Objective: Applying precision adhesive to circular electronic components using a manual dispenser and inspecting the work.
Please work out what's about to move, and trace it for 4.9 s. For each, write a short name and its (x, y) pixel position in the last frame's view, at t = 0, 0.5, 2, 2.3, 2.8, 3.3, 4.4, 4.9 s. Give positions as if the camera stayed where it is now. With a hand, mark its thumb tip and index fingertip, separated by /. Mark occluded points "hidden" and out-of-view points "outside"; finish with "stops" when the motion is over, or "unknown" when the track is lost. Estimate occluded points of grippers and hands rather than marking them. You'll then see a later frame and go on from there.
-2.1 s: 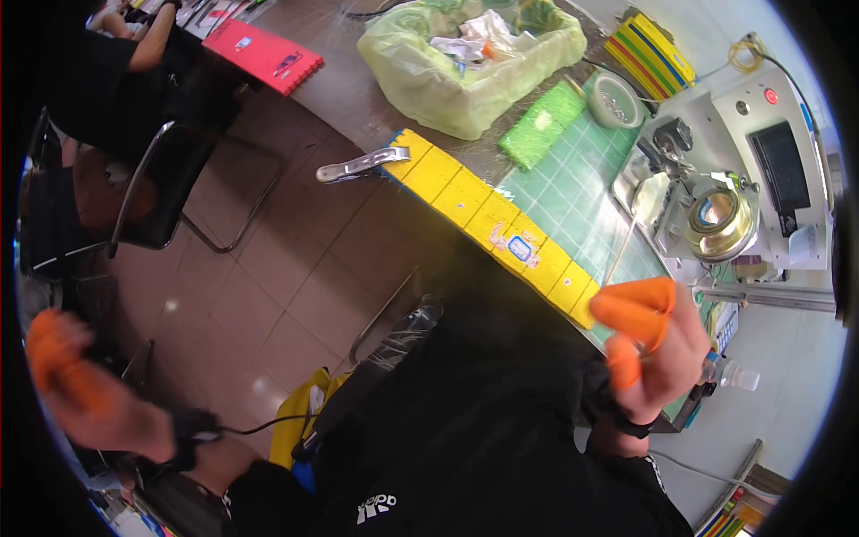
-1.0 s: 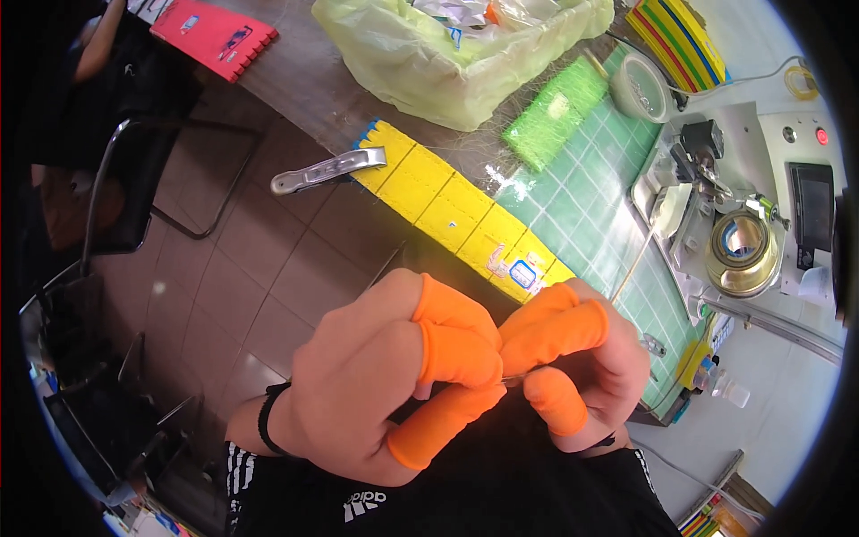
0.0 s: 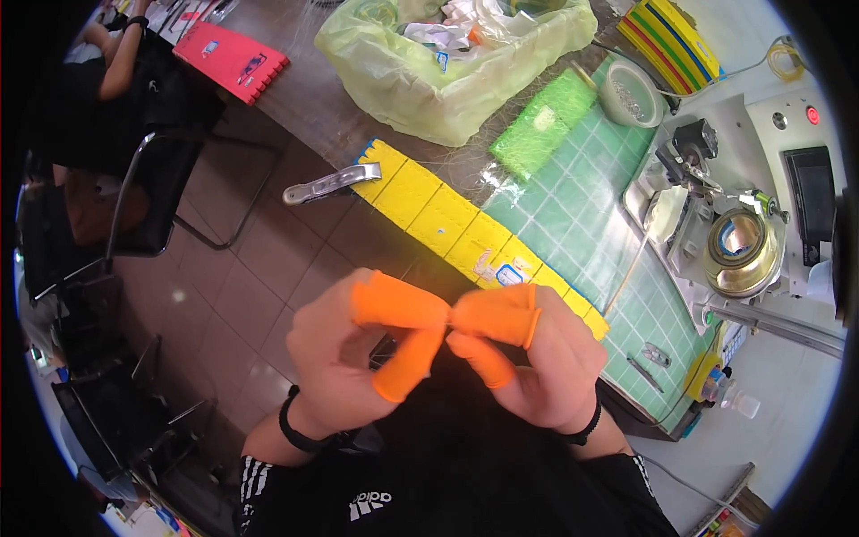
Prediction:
right hand: (454, 343)/(475, 293) (518, 323)/(531, 258) (524, 322)/(550, 264) (614, 354)/(628, 324) (606, 328)/(622, 290) (603, 307)/(617, 269) (598, 312)/(612, 274) (600, 317)/(616, 278)

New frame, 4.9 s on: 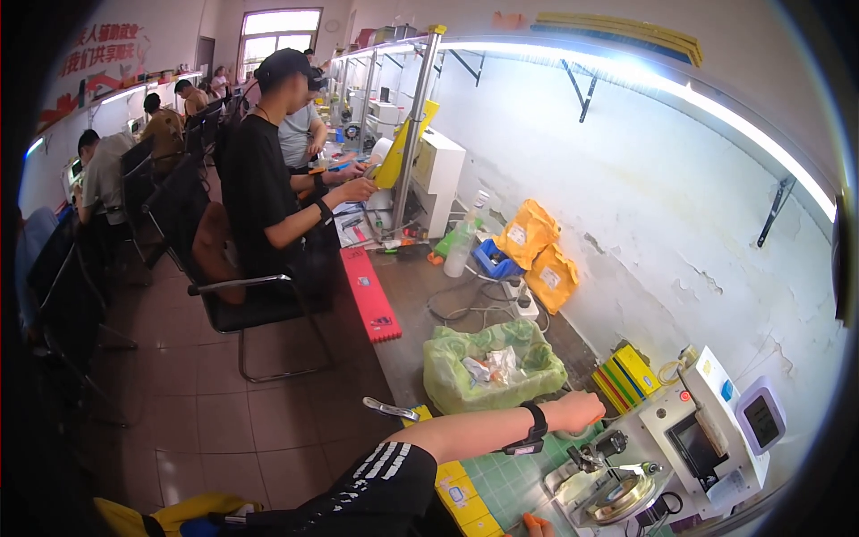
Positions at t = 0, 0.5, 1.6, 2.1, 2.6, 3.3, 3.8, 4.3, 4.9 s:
left hand: (580, 422)/(587, 423) (579, 422)/(585, 423) (584, 416)/(586, 418) (584, 419)/(594, 415) (587, 414)/(596, 410) (547, 529)/(556, 521) outside/(554, 526) outside/(558, 532) outside/(555, 535)

